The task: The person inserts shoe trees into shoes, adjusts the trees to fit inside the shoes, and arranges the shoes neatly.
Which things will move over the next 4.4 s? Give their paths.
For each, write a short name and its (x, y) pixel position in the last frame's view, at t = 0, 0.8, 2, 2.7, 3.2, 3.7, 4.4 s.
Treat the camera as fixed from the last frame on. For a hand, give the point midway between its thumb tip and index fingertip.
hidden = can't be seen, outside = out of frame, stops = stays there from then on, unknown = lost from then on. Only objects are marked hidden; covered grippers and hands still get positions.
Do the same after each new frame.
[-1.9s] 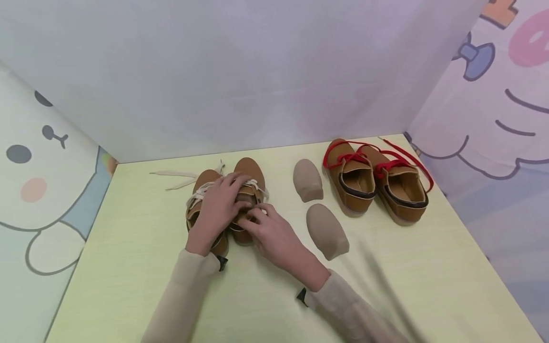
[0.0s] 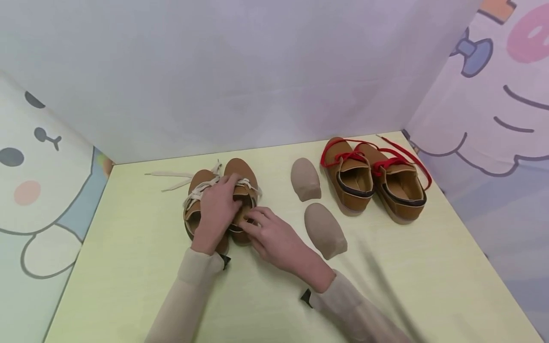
beige shoe tree: (325, 231) (325, 231) (323, 227) (327, 228) (340, 223) (355, 219) (368, 207)
left hand: (238, 190) (236, 190) (274, 178) (298, 176) (321, 172) (344, 165) (354, 161)
right hand: (243, 232) (284, 232) (321, 240) (330, 237) (343, 235) (357, 233) (373, 222)

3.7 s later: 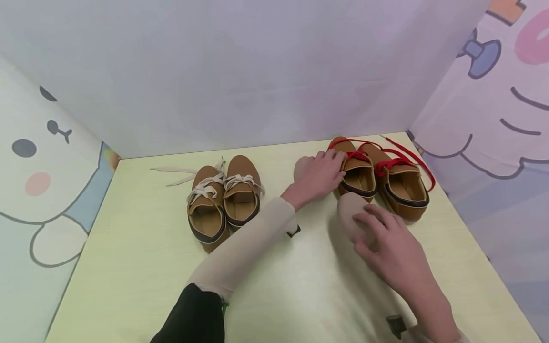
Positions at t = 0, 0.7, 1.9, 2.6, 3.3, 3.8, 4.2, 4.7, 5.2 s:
beige shoe tree: (355, 216) (369, 205) (360, 185) (358, 180) (354, 177) (351, 176) (351, 175) (356, 176) (359, 176)
left hand: (347, 164) (357, 161) (357, 160) (357, 161) (354, 163) (354, 168) (352, 170) (354, 163) (362, 169)
right hand: (358, 232) (374, 221) (364, 191) (358, 182) (353, 175) (352, 172) (351, 173) (360, 172) (364, 176)

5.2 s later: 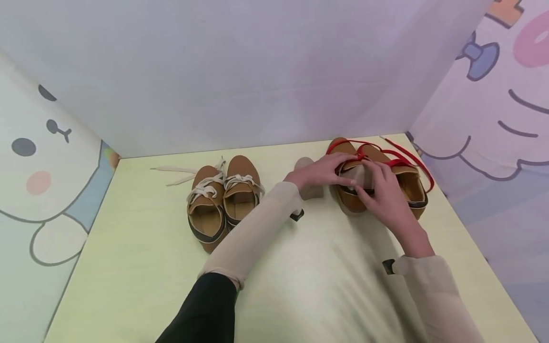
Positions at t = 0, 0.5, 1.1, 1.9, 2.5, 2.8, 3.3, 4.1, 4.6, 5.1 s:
beige shoe tree: (310, 183) (310, 183) (310, 183) (310, 183) (310, 183) (310, 183) (308, 178) (305, 172) stops
left hand: (360, 170) (358, 169) (356, 169) (352, 162) (352, 163) (349, 165) (323, 167) (307, 166) (305, 164) (303, 163)
right hand: (363, 177) (361, 175) (356, 194) (354, 198) (356, 196) (356, 195) (344, 194) (309, 188) stops

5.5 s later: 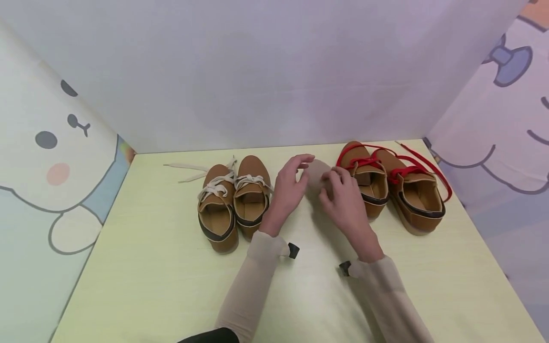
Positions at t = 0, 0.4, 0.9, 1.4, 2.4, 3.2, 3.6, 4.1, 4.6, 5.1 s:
beige shoe tree: (319, 177) (332, 172) (361, 166) (394, 165) (429, 172) (442, 182) (442, 190) (433, 200) (413, 195) (409, 195)
brown shoe with red laces: (412, 191) (412, 191) (412, 191) (412, 191) (412, 191) (411, 191) (410, 192) (407, 192) (402, 192) (400, 193)
left hand: (311, 164) (316, 166) (346, 175) (375, 175) (407, 180) (407, 176) (412, 171) (410, 172) (406, 172) (405, 177)
right hand: (325, 185) (341, 178) (373, 171) (409, 169) (451, 174) (466, 187) (467, 196) (458, 208) (425, 199) (417, 192)

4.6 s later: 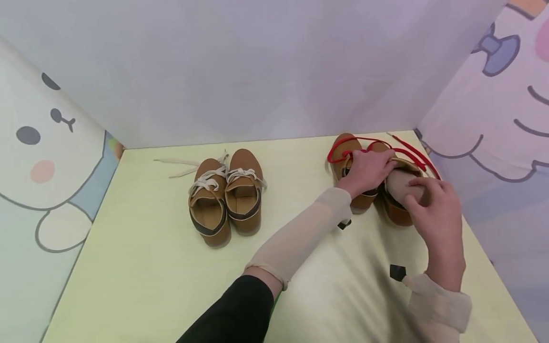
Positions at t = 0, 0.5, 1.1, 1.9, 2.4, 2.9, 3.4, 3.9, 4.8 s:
left hand: (397, 164) (396, 169) (398, 175) (398, 176) (399, 178) (399, 182) (397, 177) stops
right hand: (415, 190) (408, 183) (416, 180) (416, 183) (412, 188) (422, 181) (410, 175) (412, 179) (398, 178)

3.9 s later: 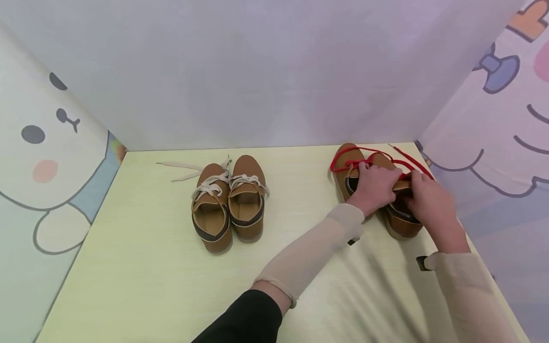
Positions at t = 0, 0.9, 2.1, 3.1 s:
right hand: (414, 190) (401, 188) (410, 188) (407, 187)

